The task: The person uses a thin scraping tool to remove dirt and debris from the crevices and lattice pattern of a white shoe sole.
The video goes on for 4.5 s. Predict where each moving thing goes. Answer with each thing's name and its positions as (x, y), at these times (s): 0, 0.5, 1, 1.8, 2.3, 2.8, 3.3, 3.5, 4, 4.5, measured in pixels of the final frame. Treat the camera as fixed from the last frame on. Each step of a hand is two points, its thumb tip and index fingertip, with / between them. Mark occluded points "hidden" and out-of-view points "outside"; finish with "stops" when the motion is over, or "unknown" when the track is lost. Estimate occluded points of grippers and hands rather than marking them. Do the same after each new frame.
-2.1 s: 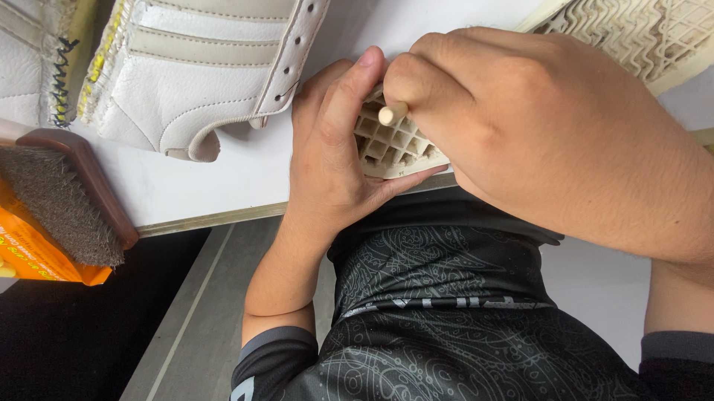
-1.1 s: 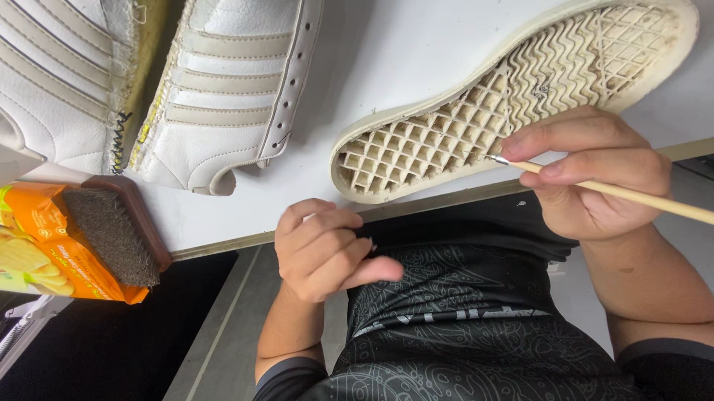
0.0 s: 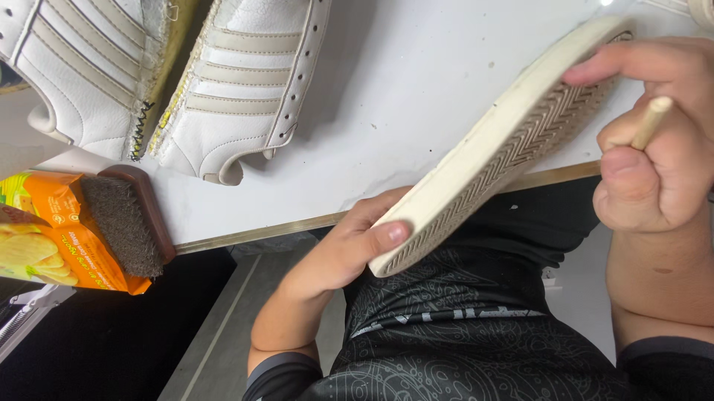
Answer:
cream rubber shoe sole: (504, 145) (501, 73) outside outside outside (500, 52) (513, 94) (475, 73) (457, 71) (490, 75)
thin wooden-handled scraping tool: (645, 131) (655, 24) hidden hidden (514, 92) (537, 155) (545, 65) (549, 22) outside outside
left hand: (399, 220)/(439, 188) (455, 205)/(397, 117) outside outside (454, 0)/outside (516, 156)/(540, 106) (484, 146)/(435, 61) (471, 131)/(410, 24) (463, 143)/(424, 10) (479, 158)/outside
right hand: (620, 134)/(621, 137) (576, 33)/(624, 35) unknown

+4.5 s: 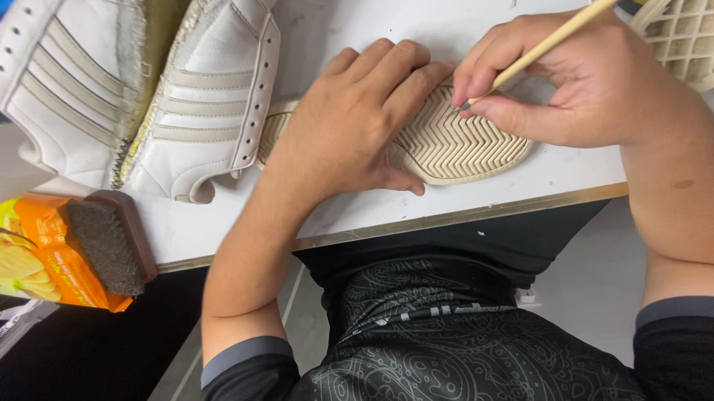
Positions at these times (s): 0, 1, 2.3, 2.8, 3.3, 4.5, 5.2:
cream rubber shoe sole: (404, 131) (406, 124) (400, 122) (398, 124) (399, 130) (415, 111) (413, 111)
thin wooden-handled scraping tool: (533, 53) (544, 105) (520, 119) hidden hidden (540, 121) (531, 127)
left hand: (410, 195)/(444, 67) (403, 194)/(432, 59) (401, 196)/(431, 55) (402, 200)/(423, 53) (410, 202)/(424, 60) (415, 195)/(448, 41) (411, 195)/(445, 43)
right hand: (479, 107)/(477, 93) (461, 113)/(471, 106) (472, 122)/(466, 116) outside/(651, 8) unknown

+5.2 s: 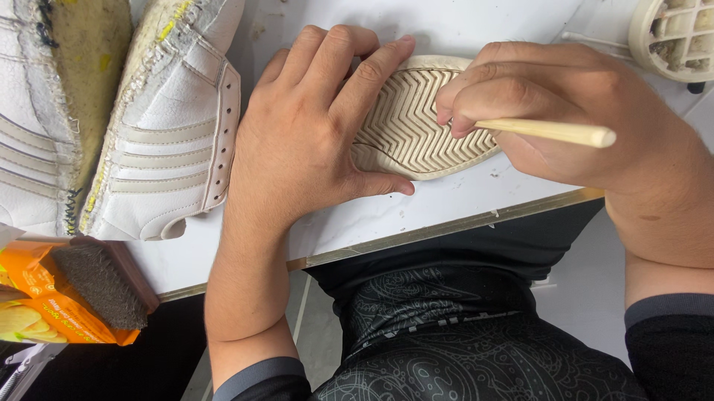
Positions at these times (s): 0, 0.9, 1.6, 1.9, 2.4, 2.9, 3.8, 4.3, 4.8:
cream rubber shoe sole: (385, 119) (384, 118) (384, 116) (385, 118) (391, 149) (397, 212) (395, 177) (387, 186) (389, 183)
thin wooden-handled scraping tool: (519, 127) (519, 134) (506, 152) (516, 132) (576, 114) (580, 93) (536, 90) (526, 124) (523, 113)
left hand: (399, 205)/(408, 39) (402, 203)/(406, 39) (403, 202)/(404, 37) (401, 204)/(405, 39) (430, 214)/(382, 77) (426, 199)/(411, 153) (395, 115)/(416, 113) (399, 113)/(427, 116) (401, 110)/(426, 124)
right hand: (457, 112)/(455, 108) (471, 127)/(458, 110) (457, 129)/(456, 112) (467, 122)/(461, 112) (477, 136)/(496, 111) (498, 124)/(517, 94) (466, 128)/(481, 86) (447, 137)/(459, 118) (443, 137)/(457, 121)

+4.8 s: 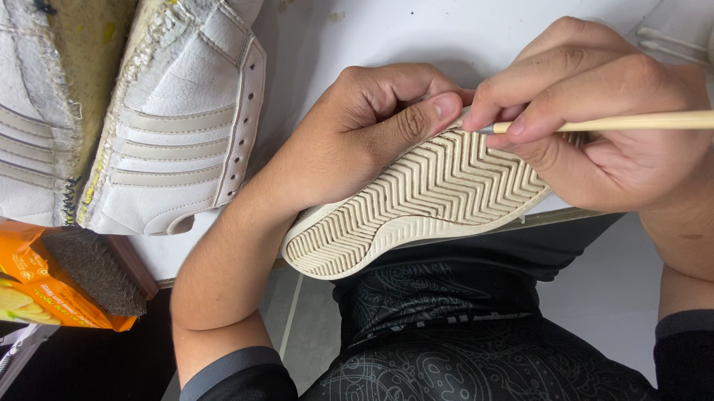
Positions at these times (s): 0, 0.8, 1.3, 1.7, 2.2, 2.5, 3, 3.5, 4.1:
cream rubber shoe sole: (430, 187) (429, 191) (429, 190) (426, 186) (426, 183) (442, 152) (441, 105) (413, 121) (413, 119)
thin wooden-handled scraping tool: (597, 124) (598, 137) (592, 114) (585, 96) (583, 95) (604, 109) (629, 81) (547, 142) (544, 143)
left hand: (454, 109)/(475, 122) (452, 106)/(475, 123) (450, 115)/(472, 127) (449, 110)/(470, 125) (451, 111)/(474, 119) (441, 99)/(471, 53) (391, 121)/(459, 18) (378, 20)/(477, 66) (377, 12)/(470, 63)
right hand: (493, 140)/(517, 126) (488, 140)/(518, 126) (493, 122)/(523, 98) (490, 117)/(522, 94) (491, 116)/(523, 90) (521, 118)/(561, 102) (522, 107)/(572, 74) (412, 133)/(421, 126) (405, 128)/(410, 137)

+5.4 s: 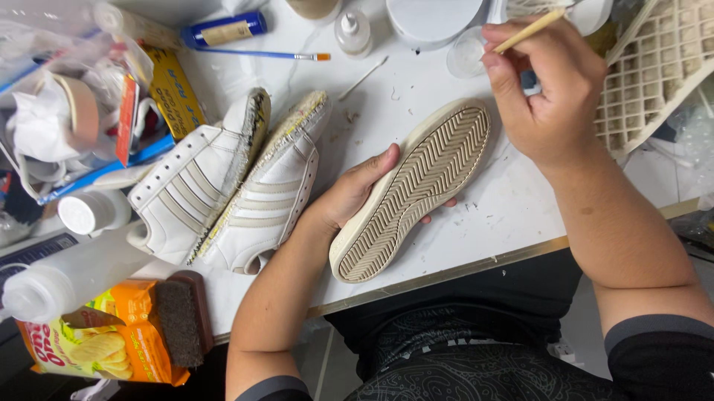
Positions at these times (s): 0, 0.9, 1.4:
cream rubber shoe sole: (413, 187) (404, 211) (410, 205)
thin wooden-handled scraping tool: (519, 38) (475, 83) (521, 63)
left hand: (392, 146)/(445, 159) (394, 159)/(443, 160) (406, 152)/(455, 155)
right hand: (497, 55)/(494, 47) (462, 93)/(467, 82) (497, 76)/(512, 59)

